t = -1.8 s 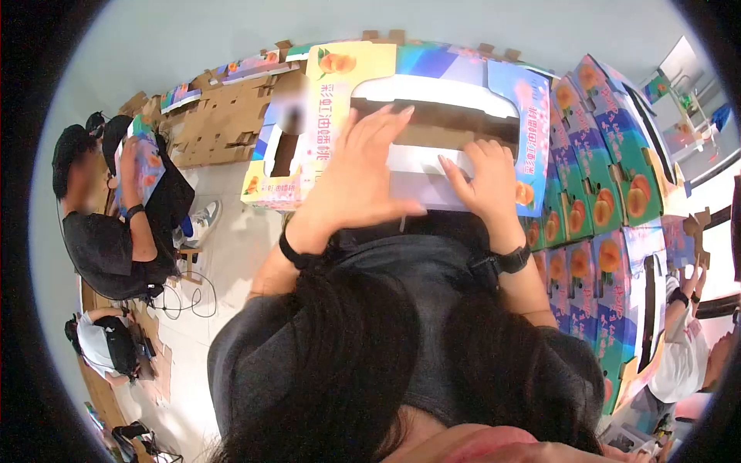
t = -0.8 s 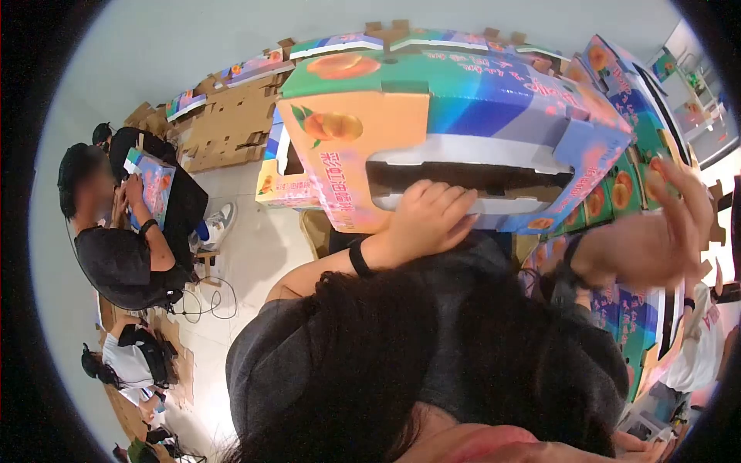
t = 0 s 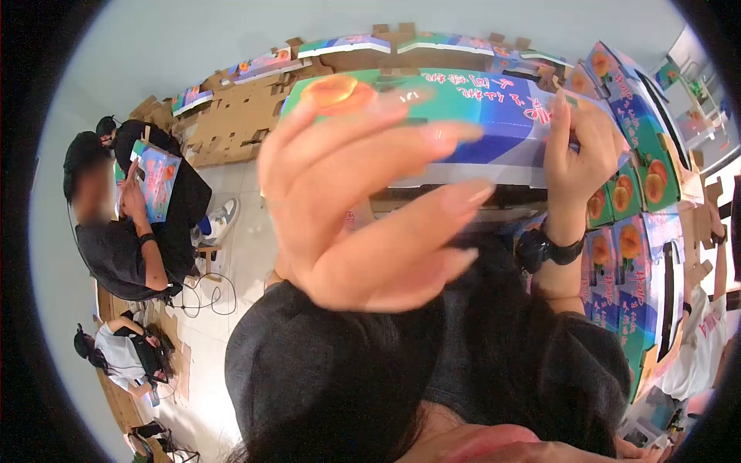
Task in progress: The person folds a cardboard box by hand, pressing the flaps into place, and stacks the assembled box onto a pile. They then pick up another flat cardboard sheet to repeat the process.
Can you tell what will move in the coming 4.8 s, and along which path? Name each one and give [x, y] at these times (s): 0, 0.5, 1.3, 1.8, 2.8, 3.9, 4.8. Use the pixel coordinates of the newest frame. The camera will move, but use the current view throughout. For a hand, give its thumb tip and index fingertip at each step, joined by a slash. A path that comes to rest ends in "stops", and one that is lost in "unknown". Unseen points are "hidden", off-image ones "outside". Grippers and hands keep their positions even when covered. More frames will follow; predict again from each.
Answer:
colorful peach cardboard box: [475, 145] [466, 152] [460, 196] [457, 194] [461, 142] [444, 128] [442, 130]
left hand: [454, 231]/[463, 184] [477, 183]/[447, 90] [465, 250]/[443, 151] [462, 243]/[440, 151] [447, 154]/[438, 102] [296, 156]/[304, 139] [229, 204]/[280, 145]
right hand: [553, 99]/[557, 111] [544, 160]/[564, 145] [547, 214]/[572, 165] [550, 196]/[567, 165] [520, 118]/[549, 75] [585, 168]/[572, 156] [630, 184]/[591, 147]

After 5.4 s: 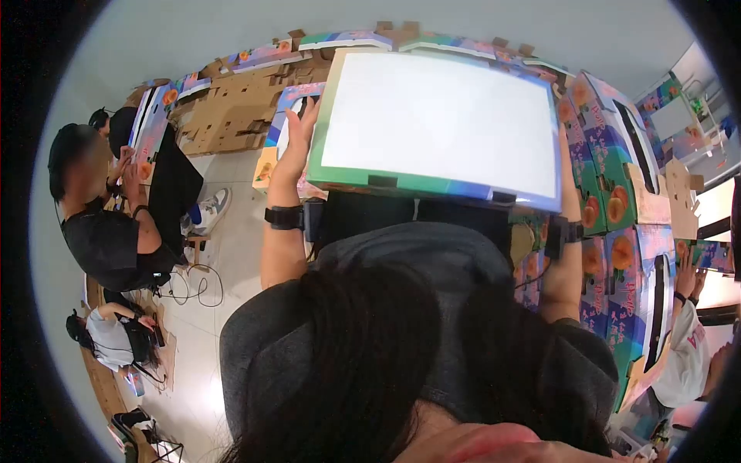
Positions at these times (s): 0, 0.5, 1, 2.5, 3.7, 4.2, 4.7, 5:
colorful peach cardboard box: [440, 127] [443, 134] [425, 138] [420, 164] [472, 152] [577, 104] [640, 72] [646, 112]
left hand: [286, 111]/[323, 98] [268, 163]/[319, 165] [167, 224]/[224, 144] [282, 196]/[287, 169] [385, 217]/[368, 139] [385, 226]/[367, 141] [360, 214]/[357, 162] [355, 197]/[349, 159]
right hand: [569, 133]/[546, 121] [582, 199]/[555, 187] [634, 245]/[593, 169] [472, 248]/[461, 181] [596, 171]/[513, 134] [546, 157]/[560, 86] [624, 77]/[644, 47] [632, 115]/[653, 101]

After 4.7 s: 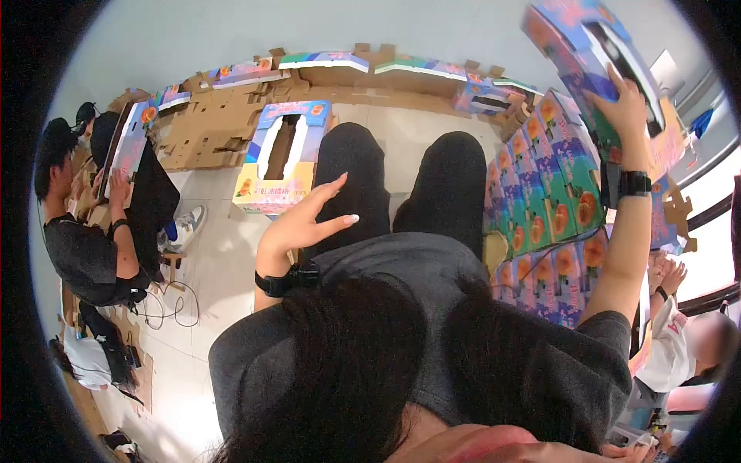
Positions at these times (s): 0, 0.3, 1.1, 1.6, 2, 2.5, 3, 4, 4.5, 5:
colorful peach cardboard box: [604, 87] [610, 123] [601, 145] stops
colorful peach cardboard box: [281, 155] [281, 155] [281, 155] [281, 155] [288, 148] [286, 125] [392, 84] [426, 188] [425, 185] [402, 176]
left hand: [348, 224]/[345, 176] [344, 207]/[336, 173] [285, 162]/[286, 147] [294, 179]/[286, 162] [318, 173]/[290, 151] [299, 147]/[275, 135] [346, 177]/[338, 136] [366, 215]/[338, 148] [336, 196]/[327, 179] [179, 210]/[231, 160]
right hand: [588, 93]/[608, 64] [597, 127]/[617, 112] [417, 168]/[424, 158] [389, 231]/[402, 225] [390, 221]/[399, 215] [393, 218]/[400, 214] [485, 158]/[489, 163] [505, 219]/[517, 197] [533, 201]/[519, 195] [520, 182]/[536, 155]

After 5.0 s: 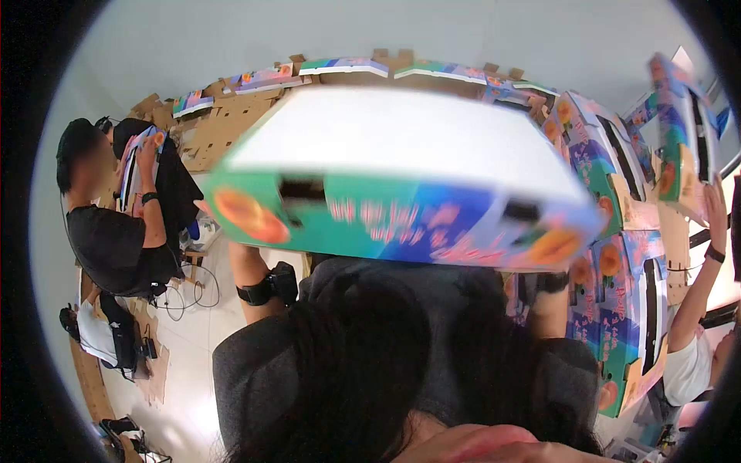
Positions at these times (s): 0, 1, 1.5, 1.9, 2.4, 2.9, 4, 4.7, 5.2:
colorful peach cardboard box: [405, 179] [400, 173] [412, 211] [408, 184] [406, 185] [403, 184] [406, 184] [408, 186] [427, 148]
left hand: [194, 210]/[242, 165] [290, 211]/[300, 212] [227, 194]/[295, 181] [299, 198]/[290, 162] [321, 234]/[290, 165] [400, 277]/[406, 216] [310, 214]/[307, 213] [305, 208]/[309, 198] [349, 230]/[321, 181]
right hand: [529, 185]/[545, 157] [503, 220]/[496, 201] [514, 216]/[521, 185] [527, 180]/[522, 150] [432, 246]/[425, 197] [449, 225]/[454, 163] [518, 226]/[529, 195] [437, 263]/[446, 186] [466, 229]/[495, 160]

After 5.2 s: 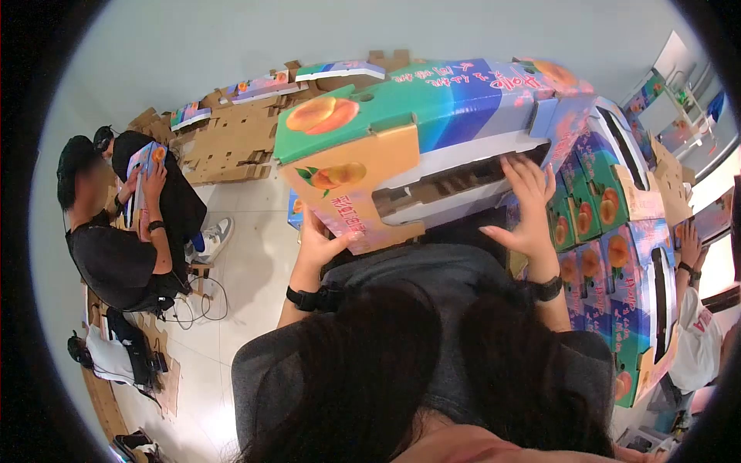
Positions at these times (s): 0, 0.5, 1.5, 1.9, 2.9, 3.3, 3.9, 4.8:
colorful peach cardboard box: [434, 150] [456, 177] [654, 71] [631, 115] [623, 134] stops
colorful peach cardboard box: [296, 208] [296, 208] [296, 208] [296, 208] [296, 208] [296, 208] [336, 120] [370, 47]
left hand: [359, 237]/[327, 188] [365, 225]/[332, 182] [338, 209]/[329, 184] [336, 211]/[332, 188] [293, 209]/[285, 192] [307, 211]/[301, 208] [362, 178]/[328, 167] [378, 188]/[359, 104]
right hand: [478, 231]/[503, 160] [556, 191]/[502, 160] [621, 74]/[640, 41] [616, 118]/[634, 95] [387, 205]/[401, 198] [417, 237]/[429, 232] [415, 234]/[425, 229] [523, 165]/[527, 161]

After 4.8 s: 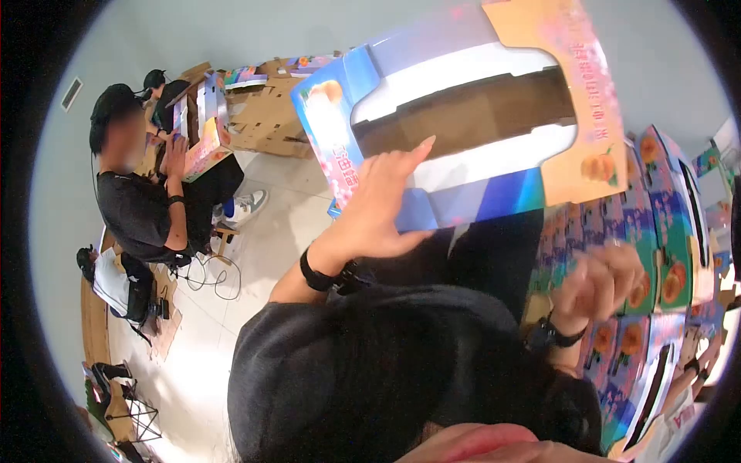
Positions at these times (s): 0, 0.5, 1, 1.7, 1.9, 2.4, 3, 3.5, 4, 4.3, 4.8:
colorful peach cardboard box: [463, 118] [473, 204] [486, 209] [496, 219] [500, 225] [495, 233] [501, 247] [505, 261] [496, 279] [497, 267] [495, 261]
left hand: [423, 232]/[424, 140] [420, 288]/[456, 229] [452, 288]/[466, 234] [457, 287]/[468, 253] [450, 296]/[470, 270] [384, 227]/[294, 195] [432, 272]/[411, 238] [440, 277]/[415, 246] [352, 320]/[313, 172] [362, 297]/[360, 206] [364, 295]/[368, 211]
right hand: [577, 260]/[583, 256] [525, 246]/[539, 226] [530, 257]/[546, 233] [585, 235]/[605, 212] [581, 215]/[601, 196] [593, 242]/[613, 223] [587, 283]/[601, 269] [583, 292]/[600, 266] [577, 321]/[595, 294] [581, 313]/[602, 285] [583, 306]/[607, 276]

